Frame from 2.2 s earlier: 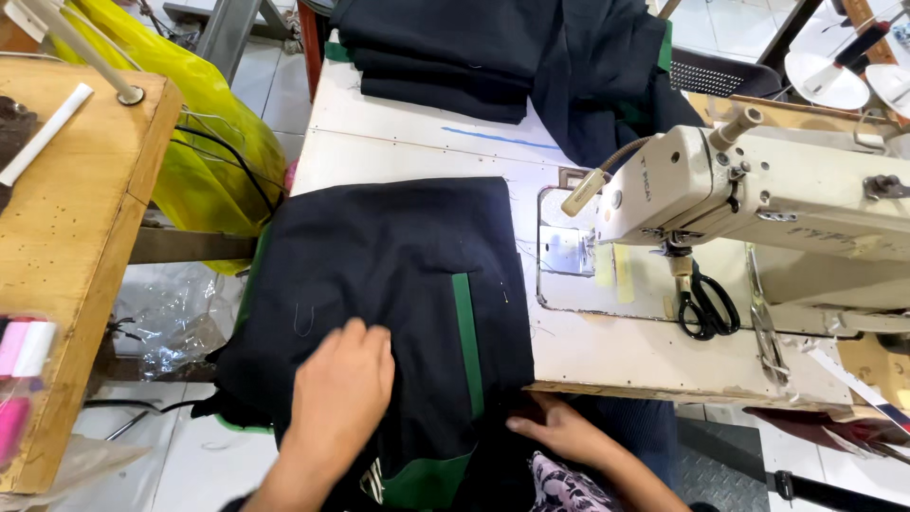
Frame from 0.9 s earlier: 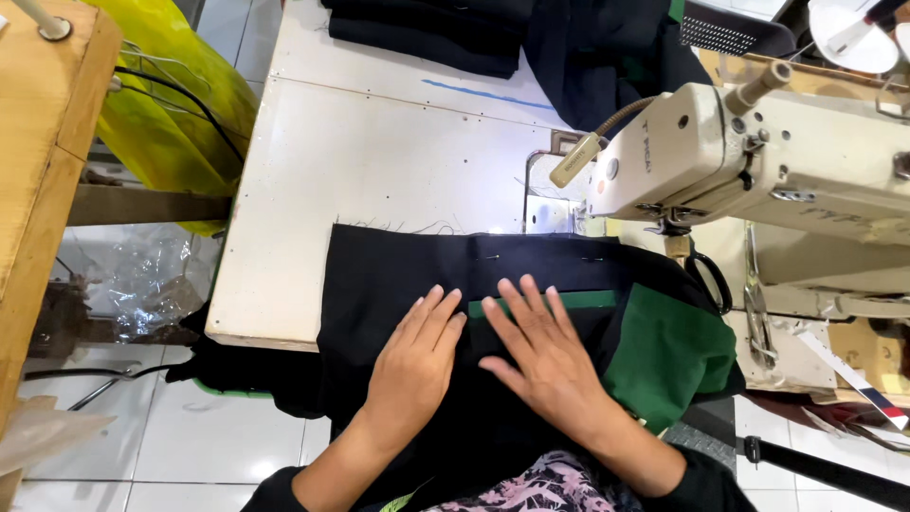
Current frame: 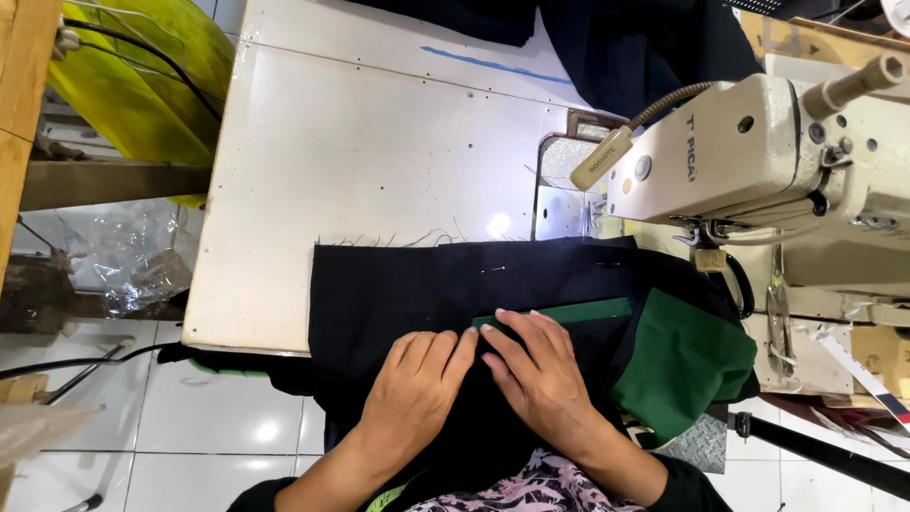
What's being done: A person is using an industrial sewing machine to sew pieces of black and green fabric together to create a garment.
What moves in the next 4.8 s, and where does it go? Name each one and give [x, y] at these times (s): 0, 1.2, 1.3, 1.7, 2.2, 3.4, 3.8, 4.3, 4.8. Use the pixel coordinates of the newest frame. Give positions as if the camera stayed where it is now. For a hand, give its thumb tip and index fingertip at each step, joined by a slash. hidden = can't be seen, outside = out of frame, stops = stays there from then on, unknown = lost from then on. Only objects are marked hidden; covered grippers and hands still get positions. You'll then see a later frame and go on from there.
black garment panel with green pocket trim: [519, 348] [532, 341] [534, 338] [530, 338] [532, 347] [567, 348] [548, 348] [526, 351] [525, 349]
metal thread snips on white cord: [781, 338] [781, 338] [781, 338] [781, 338] [781, 338] [777, 336] [804, 318] [523, 328] [521, 327]
left hand: [452, 351]/[471, 330] [463, 360]/[504, 331] [458, 359]/[503, 332] [454, 358]/[484, 350] [463, 365]/[480, 358] [496, 287]/[487, 262] [482, 310]/[513, 282] [473, 338]/[510, 282] [474, 337]/[511, 281]
right hand: [489, 355]/[486, 329] [596, 345]/[635, 302] [605, 351]/[643, 313] [605, 351]/[638, 323] [558, 366]/[558, 340] [793, 329]/[805, 310] [797, 323]/[810, 320] [529, 330]/[512, 324] [524, 330]/[509, 328]

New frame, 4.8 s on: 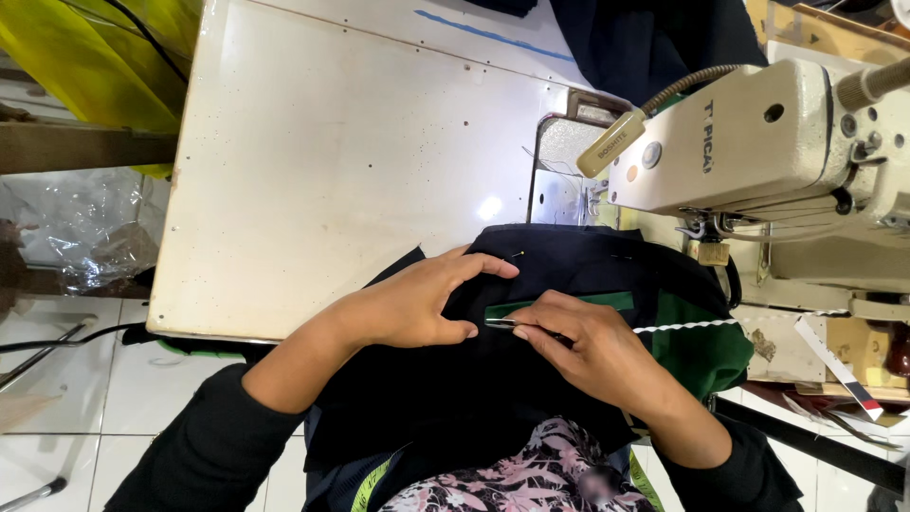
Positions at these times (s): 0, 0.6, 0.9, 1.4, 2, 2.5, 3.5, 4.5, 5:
metal thread snips on white cord: [518, 324] [512, 319] [523, 325] [516, 322] [504, 328] [513, 327] [519, 314] [497, 337] [512, 332]

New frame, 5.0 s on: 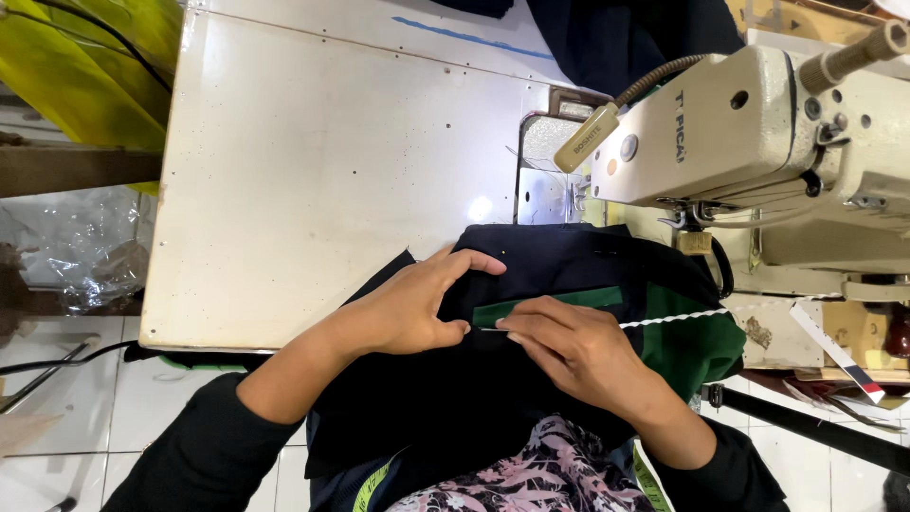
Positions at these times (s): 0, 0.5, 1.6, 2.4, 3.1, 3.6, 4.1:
metal thread snips on white cord: [502, 330] [489, 337] [483, 337] [520, 330] [485, 331] [477, 335] [521, 318]
right hand: [516, 333]/[504, 330] [508, 346]/[490, 330] [510, 336]/[484, 332] [542, 333]/[518, 328] [508, 330]/[486, 330] [502, 335]/[479, 335] [505, 323]/[498, 294]

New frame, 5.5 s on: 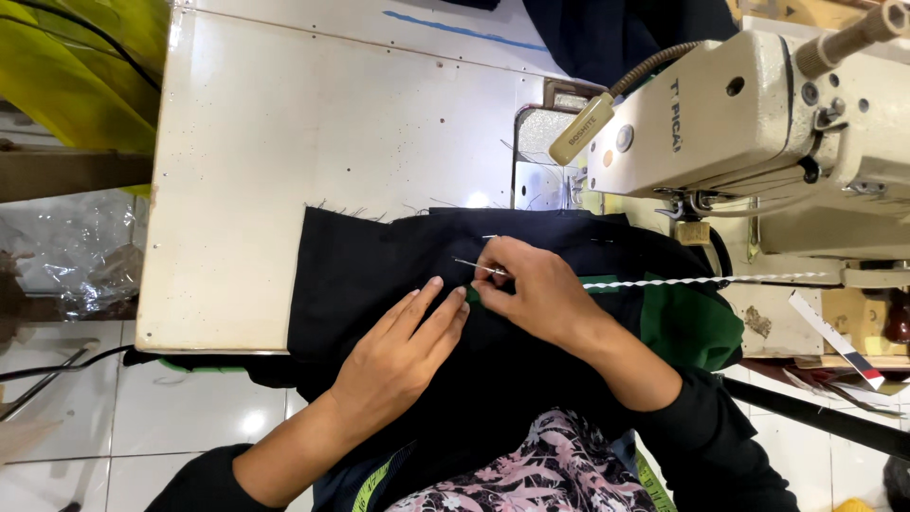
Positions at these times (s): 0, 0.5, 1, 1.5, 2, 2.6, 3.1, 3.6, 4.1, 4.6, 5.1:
black garment panel with green pocket trim: [500, 330] [500, 327] [502, 322] [504, 321] [492, 315] [511, 326] [512, 337] [515, 419] [521, 487] [505, 326] [494, 322]
metal thread snips on white cord: [491, 269] [523, 285] [511, 346] [498, 377] [729, 348] [760, 324] [809, 318] stops
left hand: [442, 329]/[464, 309] [469, 294]/[462, 288] [460, 286]/[454, 285] [459, 273]/[454, 273] [524, 371]/[539, 325] [448, 265]/[447, 198] [422, 282]/[425, 268] [377, 337]/[361, 309] outside/[338, 449] [444, 325]/[411, 307] [454, 335]/[409, 296]
right hand: [482, 285]/[486, 286] [498, 283]/[493, 277] [505, 326]/[486, 304] [495, 354]/[471, 327] [712, 312]/[709, 296] [743, 301]/[754, 276] [661, 269]/[651, 251] [771, 366]/[742, 348] [807, 376]/[787, 388] [538, 302]/[538, 284] [470, 291]/[475, 293]

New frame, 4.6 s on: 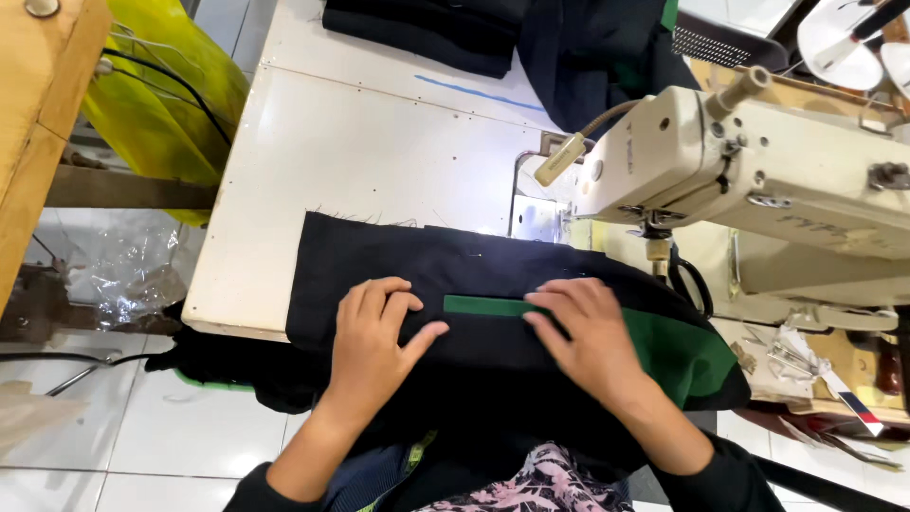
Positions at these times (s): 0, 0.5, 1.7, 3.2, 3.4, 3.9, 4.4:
black garment panel with green pocket trim: [498, 334] [487, 329] [489, 322] [482, 324] [490, 318] [493, 336] [489, 334]
yellow-headed straight pin: [476, 256] [476, 256] [476, 256] [476, 256] [476, 256] [476, 256] [555, 254]
left hand: [444, 330]/[416, 310] [452, 340]/[415, 300] [521, 366]/[526, 309] [537, 373]/[564, 349] [515, 318]/[531, 298] [455, 287]/[459, 212] [460, 287]/[455, 205]
right hand: [529, 317]/[529, 300] [469, 302]/[473, 304] [542, 354]/[546, 309] [620, 308]/[618, 313] [643, 329]/[632, 325] [517, 278]/[512, 267] [551, 286]/[556, 286]

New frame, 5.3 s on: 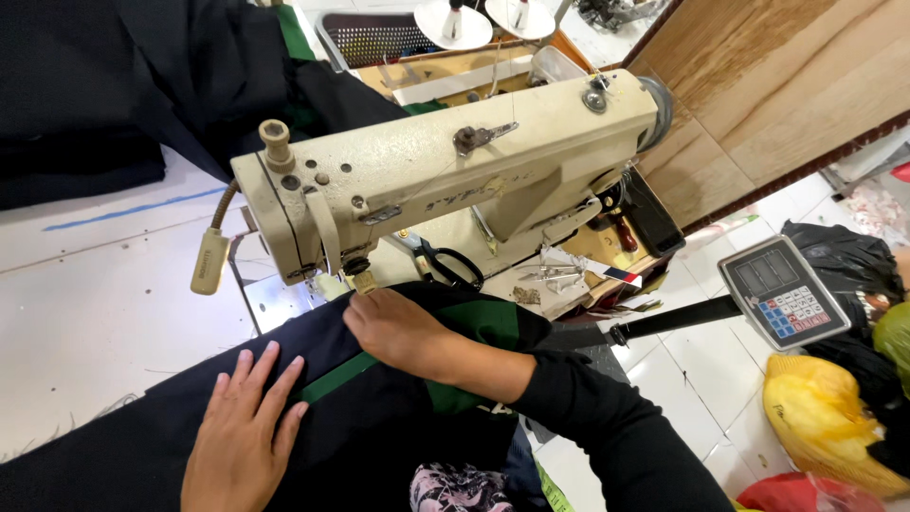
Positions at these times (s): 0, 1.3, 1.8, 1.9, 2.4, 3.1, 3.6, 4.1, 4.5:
black garment panel with green pocket trim: [313, 405] outside outside outside outside [185, 460] [203, 453] [207, 447] [197, 441]
left hand: [303, 409]/[299, 361] outside outside outside outside [222, 492]/[183, 495] outside outside outside
right hand: [373, 325]/[366, 332] [436, 391]/[403, 314] [480, 431]/[468, 401] [527, 459]/[514, 420] outside [258, 441]/[235, 420] [257, 480]/[233, 461] [207, 445]/[194, 410] [208, 430]/[218, 417]

